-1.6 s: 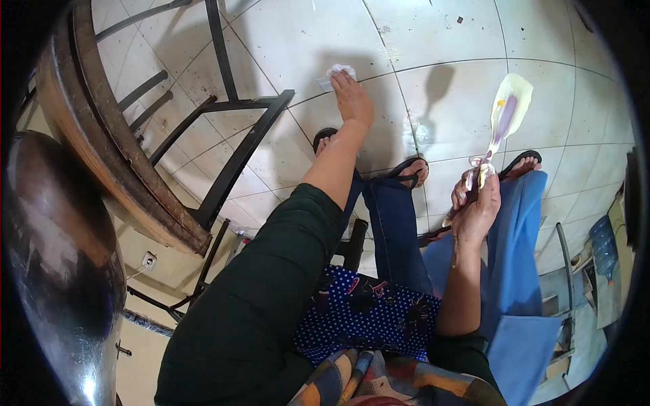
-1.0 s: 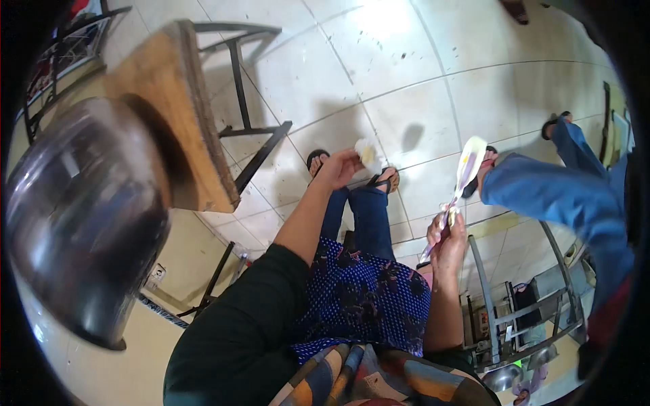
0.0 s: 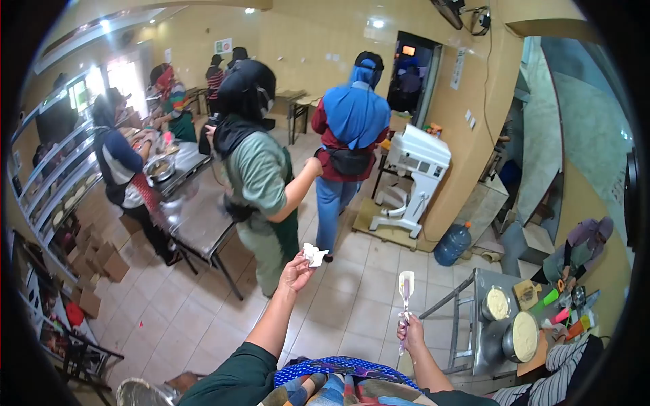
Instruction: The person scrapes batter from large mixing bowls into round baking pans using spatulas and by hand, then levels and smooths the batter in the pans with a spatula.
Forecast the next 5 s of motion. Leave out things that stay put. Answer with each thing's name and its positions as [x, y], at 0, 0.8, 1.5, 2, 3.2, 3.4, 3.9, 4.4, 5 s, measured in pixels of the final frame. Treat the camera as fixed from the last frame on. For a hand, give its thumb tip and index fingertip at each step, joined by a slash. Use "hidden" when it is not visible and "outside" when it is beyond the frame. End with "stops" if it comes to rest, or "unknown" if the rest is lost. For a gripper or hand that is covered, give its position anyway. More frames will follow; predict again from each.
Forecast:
purple-handled spatula: [405, 302] [454, 222] [446, 187] [453, 188] [420, 376] [335, 404] [214, 353] outside outside
crumpled white tissue: [314, 255] [380, 137] [365, 97] hidden hidden hidden hidden hidden hidden
large steel mixing bowl: [144, 394] [144, 394] [144, 394] [144, 394] [144, 394] [144, 394] [144, 394] [144, 394] [165, 405]
left hand: [303, 258]/[306, 248] [376, 138]/[375, 135] [365, 99]/[362, 97] [365, 117]/[357, 113] [463, 277]/[469, 281] [472, 324]/[475, 330] outside outside outside
right hand: [408, 316]/[402, 316] [453, 228]/[450, 224] [447, 193]/[444, 191] [452, 192]/[448, 190] [403, 364]/[406, 357] [334, 383]/[341, 382] [228, 340]/[232, 343] [126, 386]/[127, 391] outside

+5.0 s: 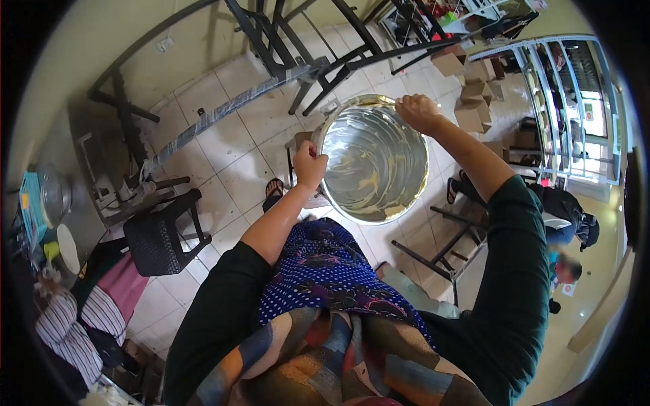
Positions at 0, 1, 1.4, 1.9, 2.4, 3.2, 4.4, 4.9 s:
purple-handled spatula: [391, 103] [375, 201] [383, 158] [368, 189] [342, 193] [337, 144] [394, 163] [336, 188]
left hand: [323, 156]/[316, 152] [323, 152]/[316, 151] [323, 152]/[317, 151] [325, 150]/[317, 150] [326, 151]/[318, 149] [330, 153]/[328, 147] [266, 180]/[264, 170] [245, 303]/[239, 299]
right hand: [407, 113]/[407, 109] [399, 198]/[397, 204] [398, 161]/[398, 162] [385, 193]/[383, 193] [354, 196]/[354, 198] [344, 153]/[338, 155] [399, 178]/[394, 173] [357, 203]/[347, 196]

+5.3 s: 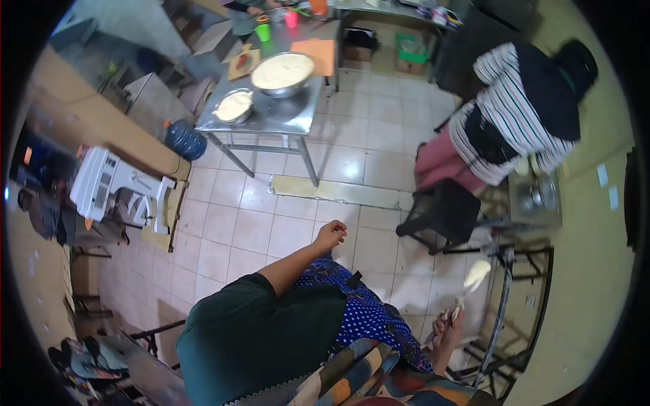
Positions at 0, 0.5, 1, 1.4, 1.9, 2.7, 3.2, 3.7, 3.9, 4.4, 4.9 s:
purple-handled spatula: [467, 289] [264, 100] [239, 108] [246, 106] [280, 104] outside outside outside [390, 404] [409, 398] outside
left hand: [343, 233]/[345, 229] [232, 133]/[238, 133] [213, 121]/[231, 123] [209, 123]/[229, 124] [223, 128]/[238, 131] [436, 290]/[434, 290] [459, 383]/[463, 379] [452, 391]/[454, 384] [452, 391]/[454, 384] [451, 390]/[454, 384] [441, 405]/[445, 403]
right hand: [459, 313]/[457, 305] [272, 110]/[270, 112] [250, 114]/[249, 111] [258, 113]/[255, 109] [292, 112]/[290, 114] outside outside outside outside outside outside

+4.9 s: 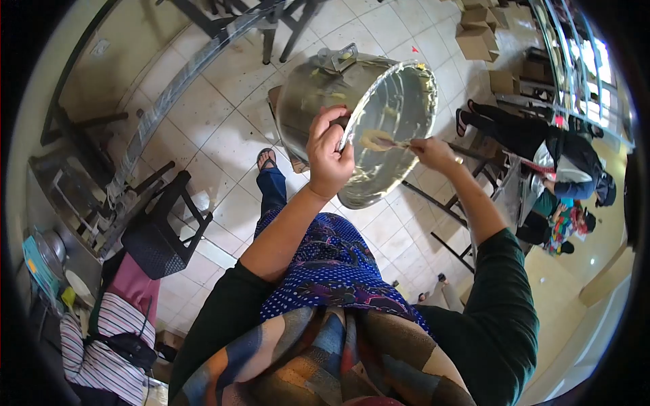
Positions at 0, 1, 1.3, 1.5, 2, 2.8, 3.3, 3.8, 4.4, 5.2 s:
purple-handled spatula: [394, 143] [341, 191] [354, 182] [380, 133] [353, 146] [357, 159] [424, 295] [318, 386] [308, 391] [306, 393]
large steel mixing bowl: [361, 124] [424, 175] [434, 178] [435, 174] [441, 173] [457, 196] [423, 212] [402, 225] [404, 251] [409, 217]
left hand: [346, 137]/[340, 143] [375, 171]/[367, 180] [380, 166]/[370, 176] [387, 162]/[384, 167] [401, 169]/[392, 179] [392, 159]/[388, 160] [372, 147]/[376, 128] [419, 199]/[423, 189] [399, 233]/[400, 223] [399, 185]/[392, 175]
right hand: [412, 149]/[411, 147] [353, 202]/[350, 201] [368, 193]/[362, 190] [389, 152]/[385, 147] [363, 160]/[362, 161] [364, 170]/[356, 170] [411, 307]/[410, 302] [316, 385]/[317, 384] [303, 388]/[303, 389] [300, 392]/[299, 391]

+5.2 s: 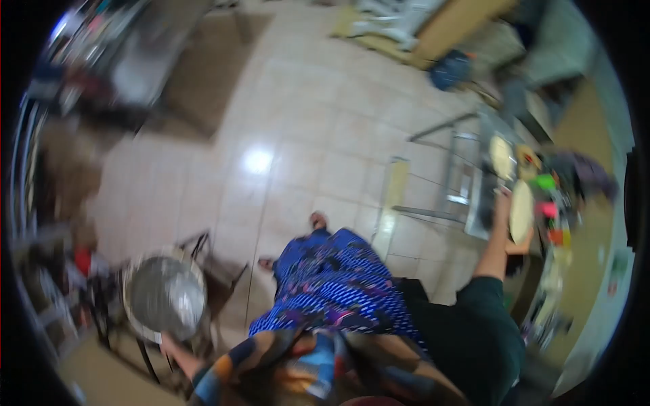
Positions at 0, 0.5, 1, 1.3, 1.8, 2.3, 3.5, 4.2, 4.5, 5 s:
purple-handled spatula: [503, 175] [385, 165] [351, 175] [384, 173] [369, 188] [358, 164] [450, 172] [397, 112] [368, 132] [341, 145]
large steel mixing bowl: [166, 295] [163, 300] [166, 297] [169, 293] [190, 278] [210, 232] [381, 143] [407, 109] [405, 105] [404, 115]
wooden stool with metal legs: [218, 276] [218, 276] [218, 276] [218, 276] [248, 257] hidden [337, 208] stops
left hand: [167, 288]/[169, 292] [166, 338]/[162, 334] [165, 332]/[163, 330] [167, 329]/[166, 327] [181, 320]/[175, 314] [175, 266]/[171, 257] [345, 122]/[349, 113] [388, 95]/[391, 91] [379, 99]/[379, 95] [375, 111]/[376, 109]
right hand: [499, 189]/[500, 186] [393, 180]/[386, 172] [360, 186]/[354, 185] [389, 184]/[383, 182] [376, 201]/[373, 198] [366, 178]/[358, 173] [458, 188]/[452, 185] [403, 119]/[399, 115] [381, 143]/[379, 143] [354, 153]/[348, 152]

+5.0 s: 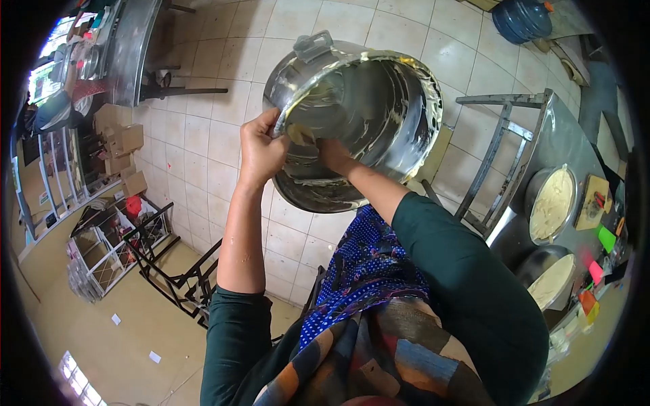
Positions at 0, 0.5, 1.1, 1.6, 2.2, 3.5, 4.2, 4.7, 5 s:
purple-handled spatula: [307, 137] [297, 119] [508, 241] [549, 253] [526, 292] [418, 76] [407, 92] [366, 160] [335, 179]
large steel mixing bowl: [352, 127] [351, 140] [353, 160] [358, 155] [354, 154] [335, 136] [325, 137] [329, 143] [333, 145]
left hand: [284, 133]/[284, 131] [273, 154]/[278, 139] [274, 165]/[281, 146] [275, 155]/[282, 136] [270, 150]/[275, 132] [287, 89]/[294, 69] [318, 106]/[322, 87] [312, 117]/[317, 102] [304, 130]/[306, 119]
right hand: [323, 149]/[319, 144] [307, 129]/[299, 131] [499, 258]/[501, 243] [524, 275]/[532, 272] [511, 314]/[518, 304] [460, 101]/[455, 91] [433, 109]/[431, 101] [388, 178]/[390, 175] [351, 188]/[352, 186]

